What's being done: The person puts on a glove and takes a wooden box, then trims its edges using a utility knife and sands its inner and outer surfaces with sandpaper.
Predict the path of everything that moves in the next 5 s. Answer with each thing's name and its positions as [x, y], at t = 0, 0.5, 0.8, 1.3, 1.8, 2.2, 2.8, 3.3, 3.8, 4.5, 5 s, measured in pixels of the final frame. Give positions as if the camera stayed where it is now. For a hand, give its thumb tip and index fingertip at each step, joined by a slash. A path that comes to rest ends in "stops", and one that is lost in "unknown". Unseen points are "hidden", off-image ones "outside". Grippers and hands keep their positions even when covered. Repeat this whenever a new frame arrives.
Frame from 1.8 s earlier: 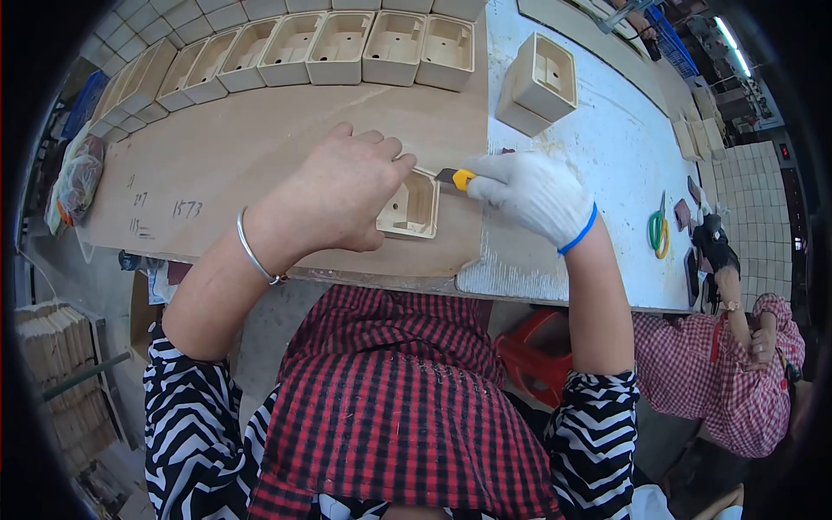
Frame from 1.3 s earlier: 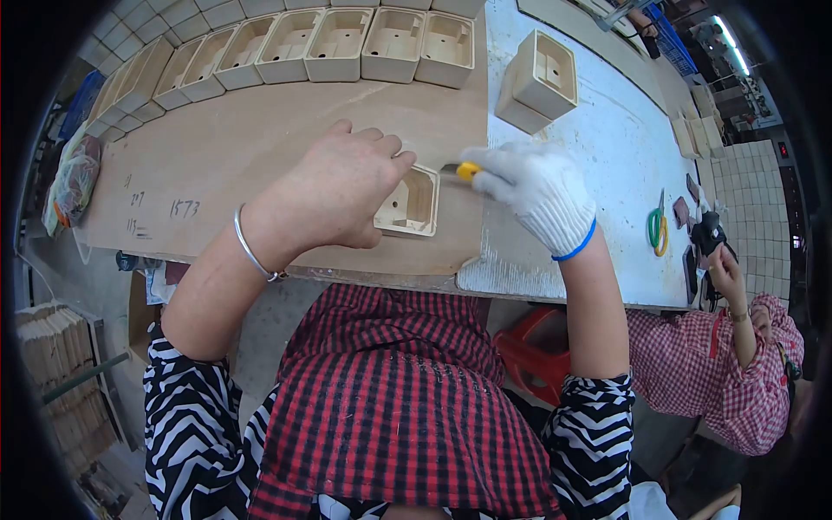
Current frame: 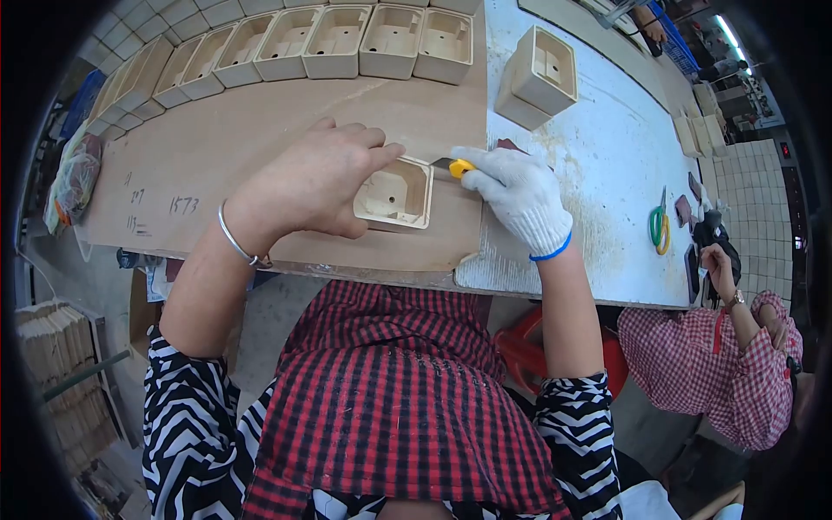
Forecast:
hollow wooden box: [391, 194] [389, 195] [387, 194] [391, 194] [397, 196] [401, 198] [408, 201] [402, 198] [398, 197] [392, 196] [391, 195]
yellow utility knife: [468, 170] [466, 175] [465, 175] [469, 171] [474, 178] [487, 177] [479, 187] [482, 187] [482, 225] [482, 193] [477, 181]
left hand: [350, 215]/[392, 154] [348, 216]/[391, 153] [346, 215]/[392, 153] [348, 211]/[398, 154] [350, 208]/[404, 158] [355, 210]/[407, 164] [365, 211]/[411, 168] [359, 211]/[407, 165] [354, 211]/[405, 161] [349, 214]/[399, 157] [349, 214]/[400, 156]
right hand: [471, 183]/[464, 156] [471, 181]/[466, 157] [473, 178]/[467, 152] [471, 177]/[464, 157] [478, 185]/[472, 164] [486, 184]/[479, 163] [490, 192]/[482, 170] [485, 188]/[480, 171] [473, 208]/[461, 200] [476, 200]/[465, 190] [478, 189]/[472, 163]

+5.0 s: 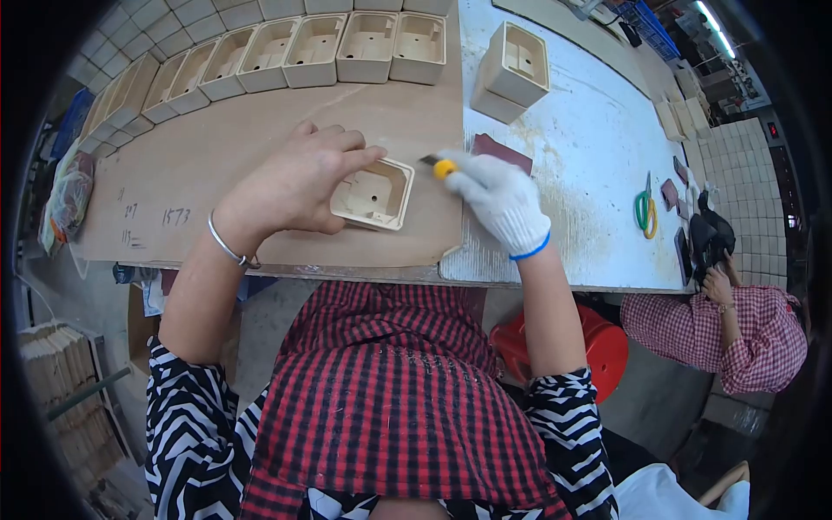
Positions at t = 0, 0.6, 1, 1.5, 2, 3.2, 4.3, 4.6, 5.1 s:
hollow wooden box: [372, 194] [366, 192] [369, 201] [380, 206] [377, 201] [374, 172] [366, 147] [367, 141] [358, 168]
yellow utility knife: [451, 173] [442, 175] [456, 166] [454, 229] [474, 221] [580, 209] stops
folded maroon sandpaper sheet: [503, 155] [503, 155] [503, 155] [503, 155] [503, 155] [438, 155] [299, 221] [308, 208] [329, 176]
left hand: [333, 214]/[378, 156] [331, 216]/[372, 153] [336, 229]/[378, 162] [344, 227]/[381, 166] [345, 224]/[377, 160] [344, 219]/[336, 195] [332, 203]/[338, 188] [334, 205]/[342, 199] [341, 211]/[345, 202]
right hand: [456, 183]/[449, 159] [446, 182]/[440, 161] [450, 179]/[448, 159] [452, 241]/[451, 218] [479, 232]/[476, 211] [457, 175]/[445, 136] [338, 213]/[306, 178] [346, 211]/[327, 161] [335, 158]/[331, 124]

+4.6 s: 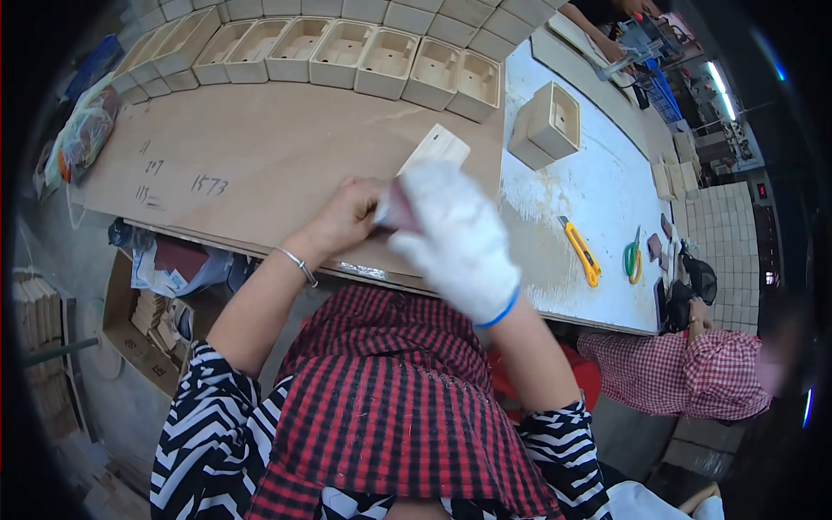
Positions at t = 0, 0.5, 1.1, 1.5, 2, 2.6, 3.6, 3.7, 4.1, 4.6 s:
hollow wooden box: [429, 161] [415, 183] [422, 178] [422, 177] [424, 177] [421, 177] stops
folded maroon sandpaper sheet: [397, 208] [421, 183] [448, 158] [452, 154] [456, 116] [448, 166] [474, 275] [438, 290] [410, 297] [343, 322]
left hand: [386, 212]/[396, 208] [392, 220]/[396, 212] [396, 225]/[399, 216] [395, 225]/[400, 213] [397, 225]/[399, 213] [397, 223]/[398, 209] [407, 248]/[410, 197] [402, 257]/[412, 230] [374, 261]/[398, 239] [305, 303]/[356, 244]
right hand: [419, 219]/[417, 171] [411, 170]/[416, 138] [462, 157]/[447, 135] [473, 147]/[452, 138] [464, 118]/[451, 111] [440, 178]/[463, 139] [466, 242]/[446, 241] [444, 257]/[419, 261] [443, 246]/[397, 262] [383, 253]/[346, 278]

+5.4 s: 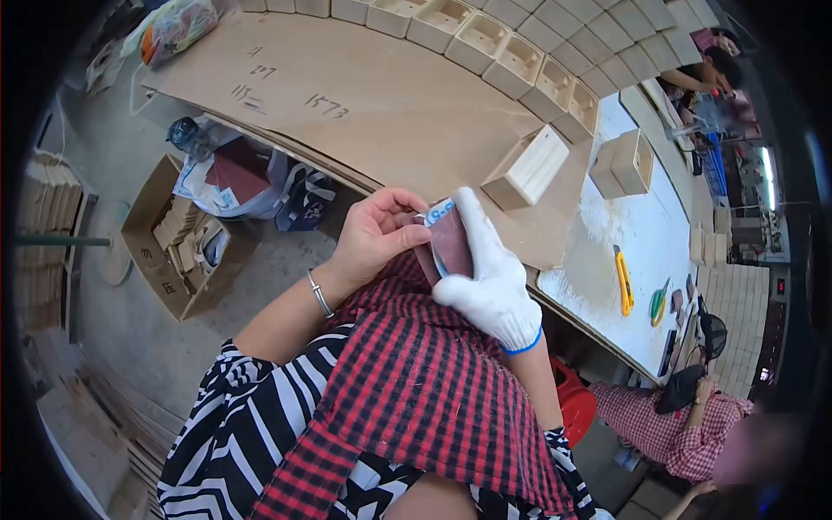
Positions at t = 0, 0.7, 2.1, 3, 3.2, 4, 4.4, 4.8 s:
folded maroon sandpaper sheet: [443, 242] [472, 238] [500, 244] [518, 238] [517, 241] [594, 246] [549, 193] [539, 180]
left hand: [423, 240]/[424, 205] [457, 227]/[458, 201] [477, 239]/[484, 236] [487, 243]/[490, 235] [486, 244]/[490, 236] [504, 216]/[507, 160] [516, 211]/[508, 157] [521, 204]/[518, 153]
right hand: [449, 245]/[464, 200] [503, 238]/[488, 223] [505, 264]/[523, 233] [536, 259]/[530, 226] [540, 259]/[536, 228] [586, 246]/[596, 225] [547, 204]/[569, 180] [542, 184]/[551, 155]

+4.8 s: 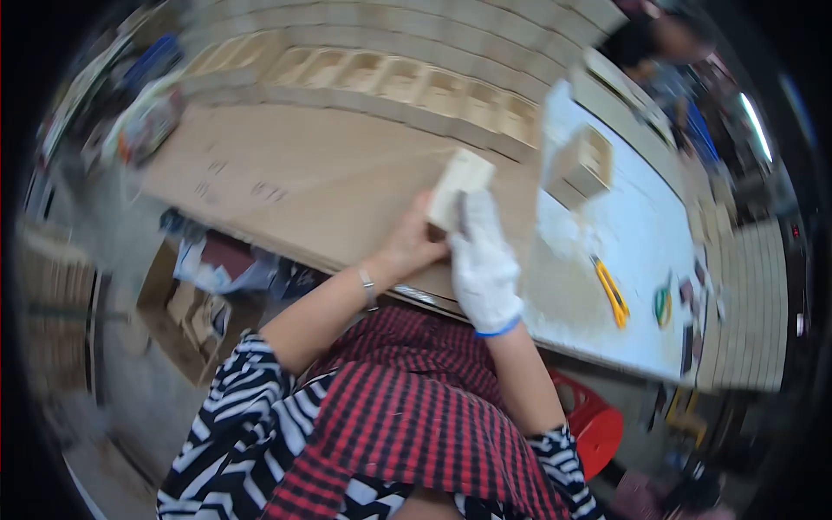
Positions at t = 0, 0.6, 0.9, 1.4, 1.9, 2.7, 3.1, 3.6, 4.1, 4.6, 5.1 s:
hollow wooden box: [459, 192] [454, 198] [454, 198] [454, 198] [454, 198] [454, 198] [454, 198] [454, 198] [457, 218] [470, 215] [468, 219]
folded maroon sandpaper sheet: [463, 216] [331, 278] [282, 328] [279, 321] [270, 324] [312, 315] [385, 353] [466, 337] [547, 225] [510, 222] [496, 184]
left hand: [458, 244]/[445, 192] [341, 301]/[326, 255] [281, 326]/[276, 319] [277, 324]/[271, 319] [270, 329]/[264, 325] [301, 330]/[310, 301] [360, 341]/[370, 314] [411, 290]/[408, 257] [446, 244]/[446, 193] [469, 238]/[462, 185] [467, 243]/[471, 193]
right hand: [466, 220]/[471, 186] [344, 284]/[340, 260] [331, 271]/[317, 241] [335, 261]/[319, 234] [333, 261]/[315, 234] [358, 335]/[364, 300] [411, 343]/[405, 322] [465, 338]/[468, 305] [544, 241]/[558, 216] [510, 231]/[513, 205] [504, 224]/[503, 199]

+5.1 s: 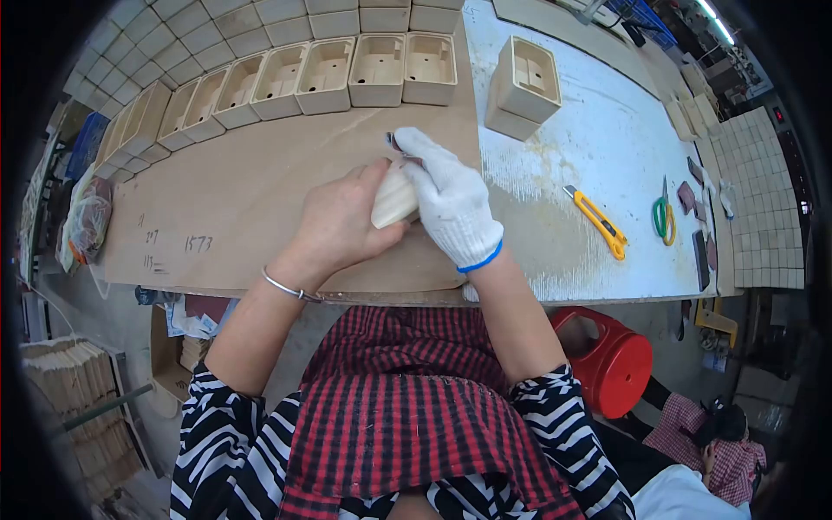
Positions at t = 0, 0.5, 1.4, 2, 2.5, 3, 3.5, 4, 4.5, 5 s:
hollow wooden box: [395, 195] [402, 198] [399, 199] [358, 200] [371, 196] [368, 199] [345, 187] [353, 182] [370, 189] [373, 186]
folded maroon sandpaper sheet: [402, 149] [438, 213] [483, 195] [384, 214] [405, 210] [361, 145] [375, 156] [459, 231] [372, 208] [404, 185]
left hand: [396, 227]/[384, 167] [398, 230]/[394, 165] [375, 172]/[378, 170] [330, 191]/[353, 188] [389, 236]/[353, 189] [392, 239]/[361, 188] [380, 221]/[347, 173] [389, 223]/[350, 168] [395, 218]/[364, 185] [402, 225]/[361, 186]
right hand: [428, 193]/[417, 164] [440, 211]/[432, 177] [484, 213]/[488, 173] [416, 240]/[389, 184] [419, 220]/[398, 171] [397, 201]/[377, 160] [379, 199]/[377, 152] [373, 269]/[366, 203] [400, 240]/[378, 194] [406, 231]/[381, 187]

